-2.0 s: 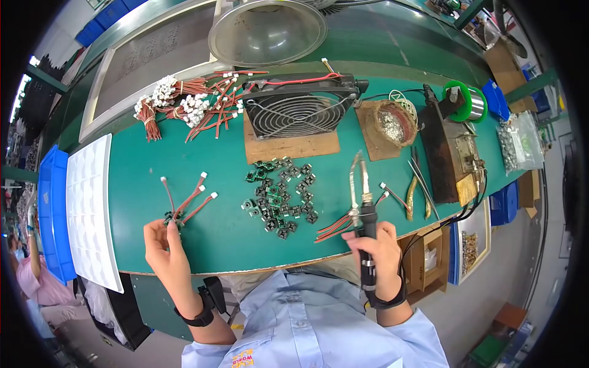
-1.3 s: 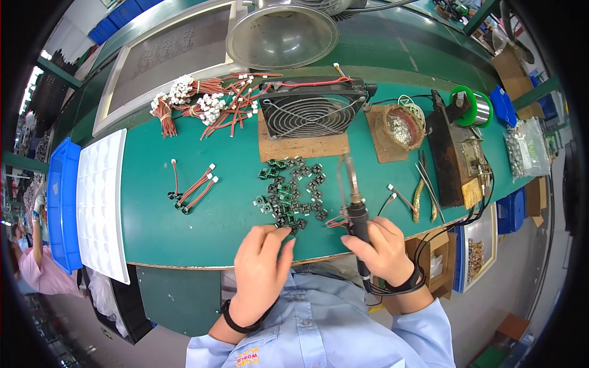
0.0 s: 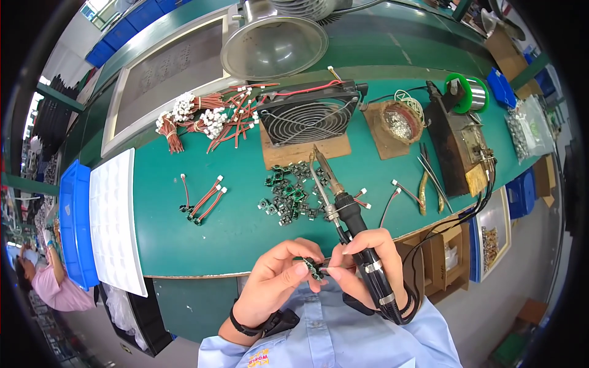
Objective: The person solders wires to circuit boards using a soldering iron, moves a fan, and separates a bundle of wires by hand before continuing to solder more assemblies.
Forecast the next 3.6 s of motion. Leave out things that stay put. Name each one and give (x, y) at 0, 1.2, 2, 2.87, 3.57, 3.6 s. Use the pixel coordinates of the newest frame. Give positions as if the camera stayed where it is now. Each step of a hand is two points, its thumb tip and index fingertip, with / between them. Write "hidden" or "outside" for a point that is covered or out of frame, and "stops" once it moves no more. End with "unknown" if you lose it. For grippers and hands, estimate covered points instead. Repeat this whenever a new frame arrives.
black soldering iron with solder feed tube: (353, 221) (347, 231) (345, 233) (347, 233) (341, 236) (341, 236)
small green circuit board: (312, 268) (313, 274) (313, 274) (316, 278) (319, 283) (319, 283)
left hand: (302, 266)/(314, 257) (302, 265)/(316, 262) (304, 269)/(315, 262) (306, 272)/(314, 264) (309, 279)/(315, 273) (309, 280)/(315, 274)
right hand: (329, 269)/(351, 245) (321, 278)/(341, 256) (319, 280)/(337, 254) (325, 280)/(341, 252) (329, 289)/(336, 256) (329, 290)/(336, 257)

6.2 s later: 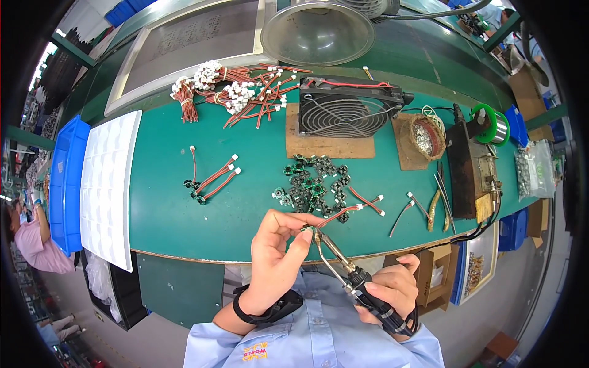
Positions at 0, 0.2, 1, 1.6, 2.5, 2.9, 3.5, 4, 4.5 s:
black soldering iron with solder feed tube: (361, 283) (360, 284) (406, 265) (377, 288) (364, 289) (439, 244) (384, 189) (385, 187) (390, 239)
small green circuit board: (309, 232) (309, 231) (305, 236) (307, 238) (307, 238) (302, 243) (266, 245) (269, 239) (313, 237)
red and black wire with white connector: (339, 213) (339, 213) (336, 216) (338, 218) (338, 220) (338, 225) (291, 218) (297, 217) (339, 224)
red and black wire with white connector: (365, 201) (365, 201) (365, 201) (365, 201) (365, 201) (365, 201) (365, 201) (365, 201) (348, 260)
left hand: (310, 232)/(301, 229) (310, 231)/(300, 227) (299, 232)/(293, 228) (302, 237)/(294, 230) (303, 238)/(296, 232) (296, 240)/(292, 237) (257, 242)/(251, 238) (262, 240)/(258, 232) (310, 257)/(313, 250)
right hand: (354, 302)/(363, 286) (352, 303)/(361, 289) (384, 291)/(406, 269) (368, 309)/(380, 291) (357, 312)/(366, 296) (422, 251)/(438, 240) (361, 204)/(375, 190) (367, 203)/(377, 187) (357, 268)/(372, 263)

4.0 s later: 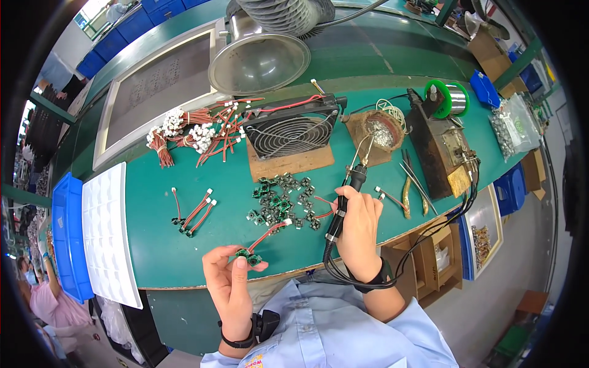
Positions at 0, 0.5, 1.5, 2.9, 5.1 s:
black soldering iron with solder feed tube: (352, 189) (357, 236) (365, 220) (359, 239) hidden
small green circuit board: (248, 257) (286, 248) hidden (301, 275) (301, 277)
red and black wire with white connector: (269, 233) (306, 232) hidden (326, 260) (315, 272)
red and black wire with white connector: (323, 201) (318, 264) hidden (322, 279) hidden
left hand: (242, 259)/(238, 252) (287, 267)/(288, 259) (334, 266)/(330, 258) (295, 274)/(292, 252) (289, 278)/(301, 263)
right hand: (338, 207)/(342, 190) (333, 269)/(341, 261) (355, 251)/(354, 241) (325, 279)/(354, 257) unknown

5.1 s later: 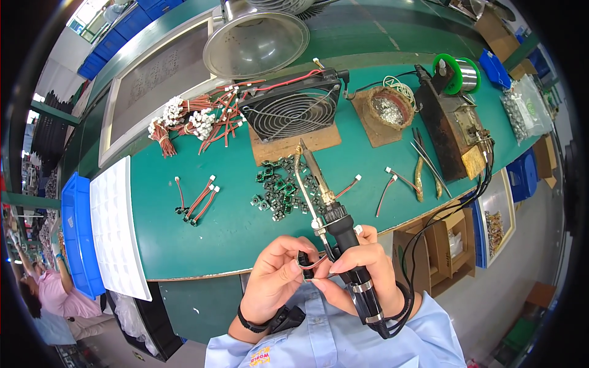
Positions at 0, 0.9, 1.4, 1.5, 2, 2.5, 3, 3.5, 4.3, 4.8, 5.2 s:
black soldering iron with solder feed tube: hidden (345, 233) (341, 232) (343, 230) (382, 217) (351, 275) (348, 276) (349, 274) (350, 278) (378, 263) (416, 217)
small green circuit board: (306, 265) (308, 265) (306, 266) (308, 264) (290, 243) (275, 229) (277, 231) (280, 231) (279, 232) (272, 233) (269, 239)
red and black wire with white connector: (321, 260) (323, 261) (321, 265) (323, 264) (326, 231) (305, 210) (306, 210) (309, 209) (307, 209) (311, 218) (315, 229)
red and black wire with white connector: hidden (323, 277) (321, 274) (322, 271) (299, 222) (275, 211) (276, 211) (279, 210) (276, 210) (280, 214) (281, 219)
left hand: (293, 267)/(306, 250) (298, 267)/(308, 253) (300, 268)/(307, 252) (302, 266)/(307, 251) (289, 246)/(289, 241) (273, 232)/(269, 230) (275, 234)/(271, 231) (280, 235)/(274, 233) (279, 236)/(273, 233) (267, 233)/(268, 232) (262, 238)/(267, 239)

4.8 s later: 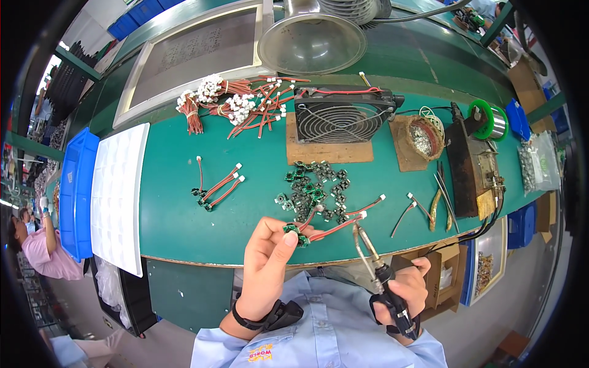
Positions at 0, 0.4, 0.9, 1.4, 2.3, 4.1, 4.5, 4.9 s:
black soldering iron with solder feed tube: (387, 281) (428, 245) (432, 235) (402, 227) (398, 233) (367, 245) stops
small green circuit board: (296, 235) (293, 241) (203, 207) (208, 204) stops
red and black wire with white connector: (337, 227) (340, 238) (224, 190) (244, 203) stops
red and black wire with white connector: (309, 218) (312, 223) (217, 182) (224, 183) stops
small green circuit board: hidden hidden hidden hidden (318, 230) (325, 275) stops
red and black wire with white connector: (401, 217) (401, 217) (401, 217) (411, 206) (370, 247) (345, 278) (346, 277) (351, 277)
left hand: (293, 234)/(292, 234) (289, 239)/(291, 241) (210, 212)/(205, 201) (250, 235)/(248, 218) (311, 237)/(309, 226) (315, 270)/(329, 260) (316, 271)/(328, 261) (317, 275)/(327, 262)
right hand: (369, 301)/(386, 284) (408, 261)/(426, 244) (409, 242)/(424, 228) (397, 244)/(393, 231) (364, 249)/(388, 239) (332, 280)/(359, 264) (332, 279)/(359, 262) (334, 281)/(361, 259)

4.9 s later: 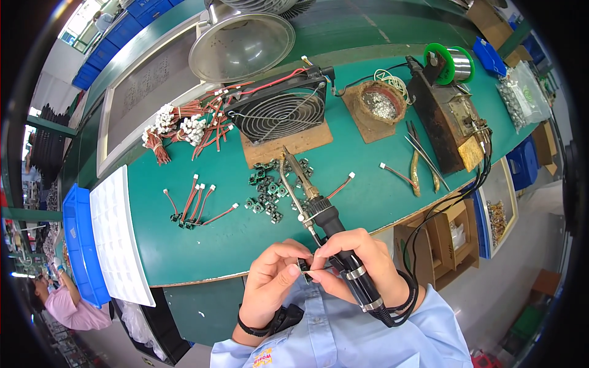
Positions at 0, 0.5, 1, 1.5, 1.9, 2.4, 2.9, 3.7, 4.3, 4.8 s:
black soldering iron with solder feed tube: (335, 232) (334, 230) (332, 228) (332, 229) (333, 228) (330, 232) (331, 232) (384, 230) (377, 239) (350, 266)
small green circuit board: (305, 270) (306, 272) (307, 273) (307, 273) (307, 272) (307, 271) (308, 273) (290, 229) stops
red and black wire with white connector: (322, 268) (326, 266) (327, 267) (328, 267) (327, 268) (326, 272) (326, 272) (315, 206) stops
left hand: (294, 270)/(303, 256) (296, 271)/(305, 258) (297, 272)/(306, 260) (299, 273)/(306, 259) (298, 273)/(306, 260) (298, 274)/(306, 259) (298, 276)/(304, 262) (287, 232)/(280, 229) stops
right hand: (311, 274)/(327, 247) (315, 277)/(326, 245) (317, 279)/(325, 248) (317, 279)/(325, 251) (317, 277)/(325, 251) (317, 279)/(325, 259) (317, 278)/(325, 260) (361, 260)/(381, 225) (371, 263)/(384, 234) (349, 284)/(346, 270)

